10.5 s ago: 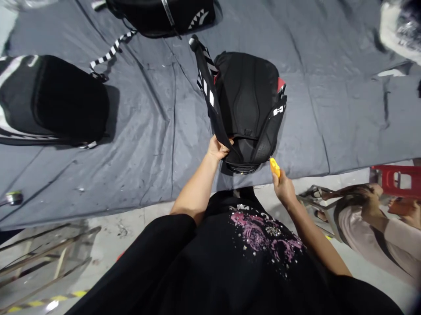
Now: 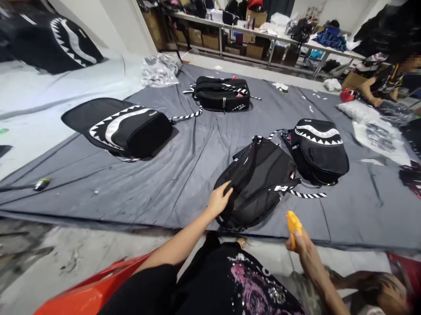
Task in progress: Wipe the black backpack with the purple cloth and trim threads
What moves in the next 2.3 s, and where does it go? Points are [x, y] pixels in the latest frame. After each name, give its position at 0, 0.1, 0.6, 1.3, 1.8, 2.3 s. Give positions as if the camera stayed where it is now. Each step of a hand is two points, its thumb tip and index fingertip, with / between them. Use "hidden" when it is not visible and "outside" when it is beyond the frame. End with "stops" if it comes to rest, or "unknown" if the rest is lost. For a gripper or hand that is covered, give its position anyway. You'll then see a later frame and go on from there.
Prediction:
yellow air blow gun: [293, 225] [272, 227] [264, 177] [305, 198] [315, 194] [273, 236]
black shark-mouth backpack: [255, 182] [254, 186] [246, 183] [259, 182] [268, 178] [267, 178]
left hand: [233, 192]/[233, 186] [227, 199]/[228, 200] [223, 182]/[229, 194] [270, 222]/[267, 201] [273, 201]/[269, 191] [237, 185]/[243, 193]
right hand: [296, 234]/[290, 244] [280, 226]/[277, 238] [259, 186]/[262, 190] [305, 198]/[309, 206] [314, 202]/[312, 205] [272, 243]/[275, 243]

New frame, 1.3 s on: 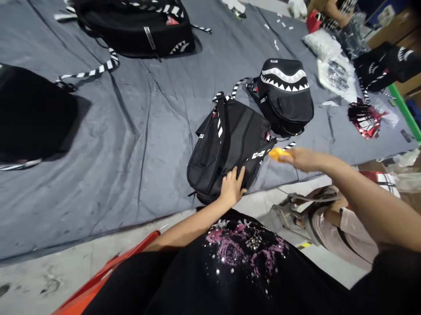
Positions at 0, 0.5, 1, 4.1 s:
yellow air blow gun: [279, 154] [288, 147] [254, 193] [284, 200]
black shark-mouth backpack: [229, 149] [235, 141] [237, 141] [256, 150]
left hand: [249, 183]/[243, 165] [248, 164]/[243, 154] [206, 157]/[217, 163] [247, 202]/[252, 188]
right hand: [278, 154]/[283, 160] [287, 155]/[285, 158] [253, 199]/[256, 197] [286, 206]/[275, 202]

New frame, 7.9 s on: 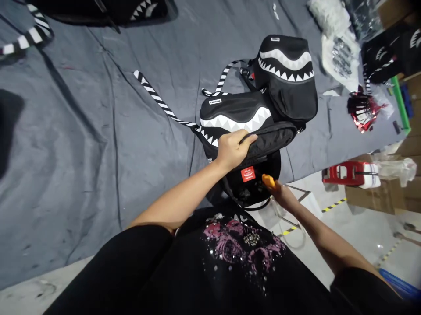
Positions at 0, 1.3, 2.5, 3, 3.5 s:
yellow air blow gun: [268, 181] hidden [285, 172] [273, 162] hidden
black shark-mouth backpack: [243, 140] [229, 124] [234, 126] [225, 124] [226, 125]
left hand: [259, 135]/[250, 145] [265, 147]/[253, 152] [267, 148]/[261, 144] [263, 184]/[260, 179] [254, 175]/[254, 165]

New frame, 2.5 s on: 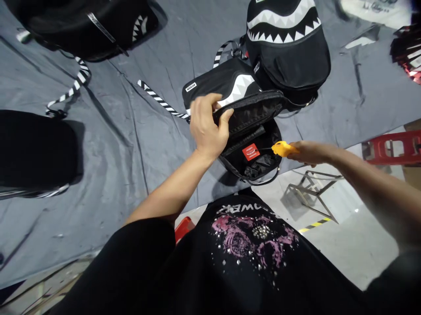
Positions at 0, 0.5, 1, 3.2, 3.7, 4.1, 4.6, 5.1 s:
yellow air blow gun: [283, 150] [270, 141] hidden hidden hidden [198, 103] hidden hidden
black shark-mouth backpack: [236, 114] [230, 116] [229, 116] [293, 36] [302, 2] stops
black shark-mouth backpack: [89, 26] [89, 26] [89, 26] [89, 26] outside outside [84, 107] [215, 127]
left hand: [234, 118]/[232, 117] [266, 167]/[263, 164] [239, 154]/[238, 144] [249, 46]/[238, 36] [76, 18]/outside outside [100, 118]/[107, 130] [211, 145]/[186, 133]
right hand: [282, 157]/[284, 156] [269, 125]/[282, 130] unknown

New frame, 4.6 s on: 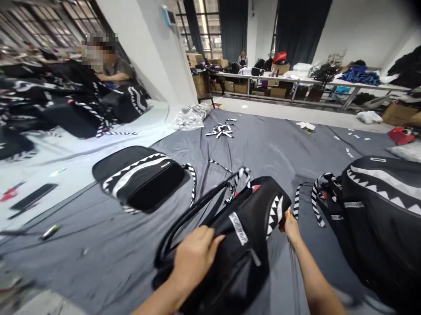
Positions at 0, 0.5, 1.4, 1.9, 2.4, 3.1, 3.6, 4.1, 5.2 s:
yellow air blow gun: hidden hidden outside [309, 254] outside outside outside outside outside
black shark-mouth backpack: [227, 245] outside outside outside outside outside outside outside [303, 311]
left hand: [219, 235]/[214, 242] [272, 305]/[254, 265] [259, 310]/[254, 274] [239, 290]/[247, 282] [245, 278]/[252, 278] outside outside [249, 311]/outside [251, 307]/outside

